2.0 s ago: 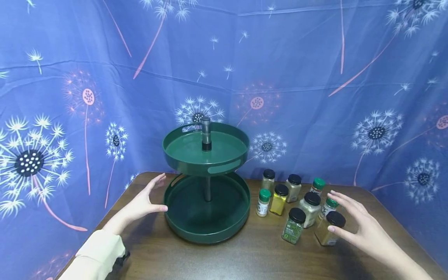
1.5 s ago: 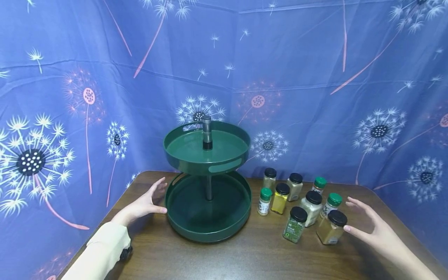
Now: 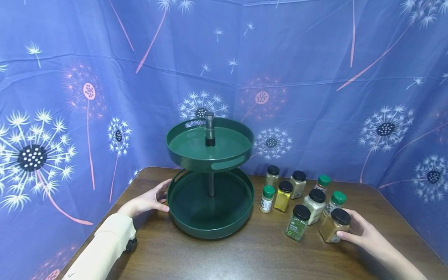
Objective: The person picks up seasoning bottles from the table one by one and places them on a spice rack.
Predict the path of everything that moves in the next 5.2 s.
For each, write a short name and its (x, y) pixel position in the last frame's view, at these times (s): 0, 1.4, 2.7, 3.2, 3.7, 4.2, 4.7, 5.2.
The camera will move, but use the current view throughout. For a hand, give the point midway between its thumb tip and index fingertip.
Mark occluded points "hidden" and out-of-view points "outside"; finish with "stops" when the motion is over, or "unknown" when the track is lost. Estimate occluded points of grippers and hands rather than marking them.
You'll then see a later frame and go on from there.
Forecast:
brown spice jar with black lid: (335, 226) (335, 200) (284, 159) (261, 159) (246, 168) (237, 177) stops
right hand: (345, 224) (345, 197) (290, 152) (267, 151) (249, 161) (241, 168) stops

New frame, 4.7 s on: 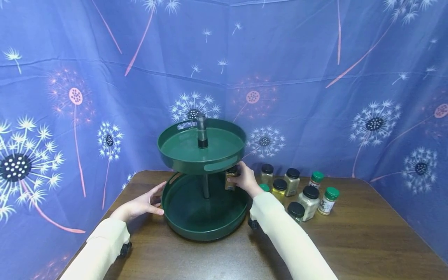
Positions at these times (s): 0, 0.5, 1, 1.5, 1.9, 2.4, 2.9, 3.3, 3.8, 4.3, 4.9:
green herb jar with black lid: (295, 213) (295, 213) (295, 213) (295, 213) (295, 213) (295, 213) (295, 213) (295, 213) (295, 213) (289, 220) (290, 219)
right hand: (235, 173) (235, 171) (235, 162) (251, 155) (267, 147) (289, 149) (309, 170) (310, 192) (305, 207) (301, 213) (302, 214)

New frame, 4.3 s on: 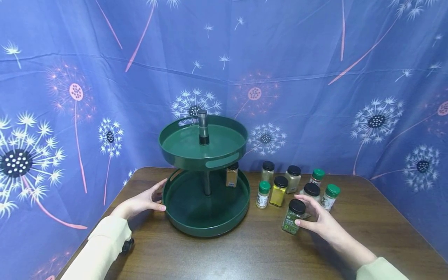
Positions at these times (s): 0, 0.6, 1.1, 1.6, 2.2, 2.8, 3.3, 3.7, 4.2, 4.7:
green herb jar with black lid: (294, 217) (295, 216) (292, 216) (285, 199) (276, 184) (259, 175) (247, 175) (242, 178) (238, 183) (237, 186)
right hand: (302, 210) (304, 212) (302, 209) (294, 193) (284, 176) (266, 167) (253, 168) (247, 172) (241, 176) (241, 179)

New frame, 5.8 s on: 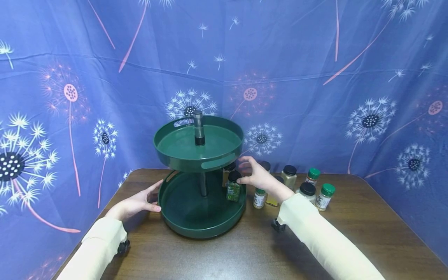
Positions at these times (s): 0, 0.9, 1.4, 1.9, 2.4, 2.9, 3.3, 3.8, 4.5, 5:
right hand: (242, 171) (260, 175) (273, 181) (297, 183) (311, 188) (313, 193) (313, 194) (313, 194) (312, 193) (309, 189)

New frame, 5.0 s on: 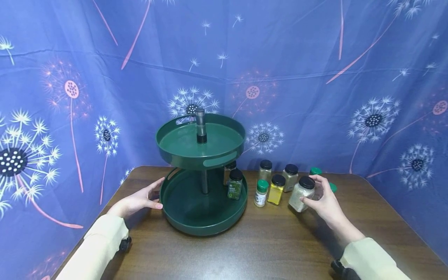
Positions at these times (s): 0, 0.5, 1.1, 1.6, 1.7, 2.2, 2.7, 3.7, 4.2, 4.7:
white powder jar with black lid: (302, 194) (298, 185) (285, 176) (269, 177) (266, 177) (252, 181) (238, 188) (233, 196) stops
right hand: (311, 189) (308, 180) (295, 169) (278, 169) (274, 170) (259, 174) (245, 182) (238, 191) (239, 193) (242, 190)

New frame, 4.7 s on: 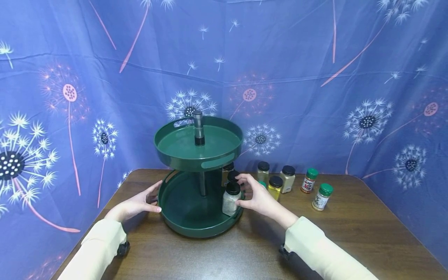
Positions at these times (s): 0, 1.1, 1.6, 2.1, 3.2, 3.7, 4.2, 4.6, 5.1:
right hand: (240, 191) (275, 172) (283, 173) (283, 179) (281, 186) (281, 187) (281, 187) (282, 183) (284, 175)

